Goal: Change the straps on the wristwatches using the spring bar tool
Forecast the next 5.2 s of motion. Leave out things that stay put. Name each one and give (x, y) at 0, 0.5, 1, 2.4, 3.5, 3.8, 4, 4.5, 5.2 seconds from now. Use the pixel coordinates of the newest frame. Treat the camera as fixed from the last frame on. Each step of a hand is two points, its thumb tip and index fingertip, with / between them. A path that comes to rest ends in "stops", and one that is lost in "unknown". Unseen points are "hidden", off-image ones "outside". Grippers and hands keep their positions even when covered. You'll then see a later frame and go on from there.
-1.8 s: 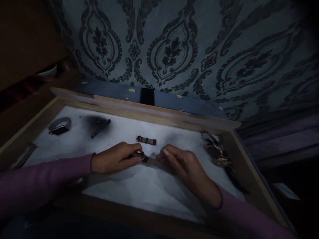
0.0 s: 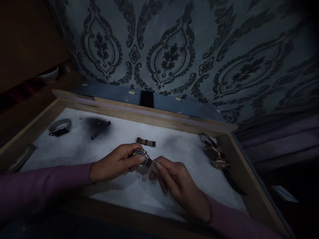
round metal wristwatch with brown strap: (142, 157) (142, 157) (142, 159) (142, 164) (142, 166) (143, 167) (144, 166) (148, 162) (143, 164)
left hand: (148, 157)/(144, 164) (146, 159)/(143, 165) (147, 161)/(143, 167) (146, 168)/(139, 172) (147, 171)/(139, 175) (144, 170)/(139, 174) (144, 167)/(140, 171) (145, 164)/(141, 167) (148, 167)/(140, 173)
right hand: (155, 162)/(153, 179) (154, 164)/(156, 183) (155, 167)/(161, 180) (152, 170)/(159, 183) (152, 172)/(159, 185) (150, 170)/(158, 185) (150, 166)/(158, 182) (150, 161)/(157, 178) (154, 170)/(156, 182)

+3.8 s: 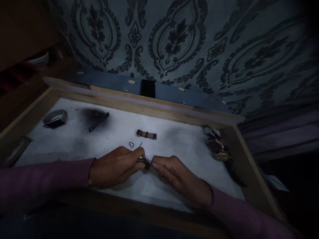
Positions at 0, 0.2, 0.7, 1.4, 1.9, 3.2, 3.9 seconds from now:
round metal wristwatch with brown strap: (144, 161) (145, 159) (148, 155) (143, 157) (144, 159) (144, 157) (144, 155)
left hand: (145, 164)/(139, 168) (144, 160)/(140, 164) (145, 158)/(141, 160) (149, 160)/(140, 167) (153, 159)/(143, 164) (152, 161)/(144, 168) (150, 156)/(141, 166)
right hand: (150, 163)/(159, 178) (151, 159)/(158, 176) (151, 154)/(157, 171) (155, 163)/(157, 175) (157, 161)/(157, 174) (163, 161)/(160, 174) (160, 161)/(160, 178)

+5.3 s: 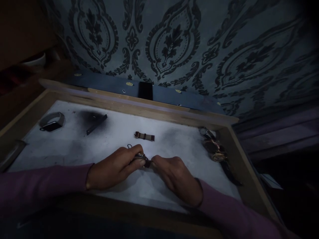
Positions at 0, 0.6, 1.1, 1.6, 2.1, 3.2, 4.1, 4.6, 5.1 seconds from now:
left hand: (147, 161)/(139, 167) (150, 161)/(140, 169) (147, 164)/(139, 170) (147, 170)/(146, 175) (145, 164)/(144, 172) (146, 166)/(140, 165) stops
right hand: (156, 162)/(158, 175) (154, 165)/(159, 178) (155, 163)/(158, 177) (154, 164)/(154, 177) (151, 164)/(149, 169) (150, 158)/(151, 170) (149, 161)/(149, 174) stops

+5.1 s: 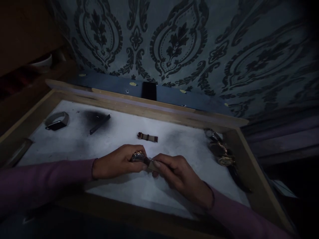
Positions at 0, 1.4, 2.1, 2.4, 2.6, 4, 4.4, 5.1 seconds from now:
left hand: (148, 167)/(143, 167) (148, 161)/(143, 164) (148, 160)/(140, 163) (147, 160)/(141, 163) (147, 161)/(141, 164) (148, 162)/(141, 164) stops

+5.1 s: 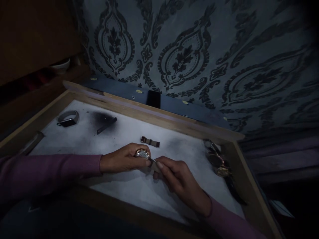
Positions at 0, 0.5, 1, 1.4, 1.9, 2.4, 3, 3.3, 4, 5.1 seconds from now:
round metal wristwatch with brown strap: (144, 155) (143, 156) (144, 157) (144, 160) (143, 163) (143, 163) (143, 167) (143, 166) (143, 169) (144, 166)
thin metal spring bar tool: (154, 161) (154, 161) (153, 163) (153, 165) (152, 169) (151, 167) (153, 171) (154, 172) (153, 174) hidden
left hand: (154, 163)/(147, 165) (152, 163)/(147, 165) (151, 164)/(147, 166) (150, 168)/(146, 170) (152, 174)/(145, 173) (150, 173)/(143, 172) (150, 180)/(143, 177) (152, 180)/(141, 177) (150, 183)/(137, 178) (148, 171)/(138, 174)
right hand: (156, 162)/(154, 177) (156, 163)/(155, 179) (155, 164)/(154, 178) (154, 165)/(157, 184) (156, 171)/(160, 184) (152, 168)/(158, 183) (156, 174)/(158, 188) (160, 174)/(162, 189) (156, 174)/(161, 189) (153, 171)/(158, 184)

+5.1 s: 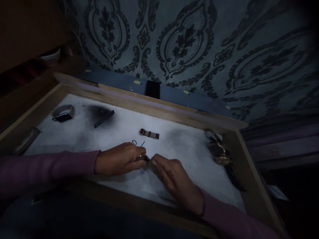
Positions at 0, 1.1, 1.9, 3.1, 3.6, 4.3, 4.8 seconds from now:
round metal wristwatch with brown strap: (143, 158) (145, 164) (143, 155) (143, 158) (144, 157) (144, 157) (145, 151)
left hand: (146, 163)/(137, 166) (154, 180)/(140, 177) (151, 165)/(137, 164) (152, 170)/(138, 168) (154, 170)/(138, 167) (154, 168)/(137, 166) (154, 162)/(140, 162)
right hand: (152, 162)/(157, 175) (164, 165)/(160, 180) (160, 161)/(161, 173) (160, 162)/(161, 177) (163, 160)/(159, 173) (163, 159)/(161, 172) (163, 159)/(158, 167)

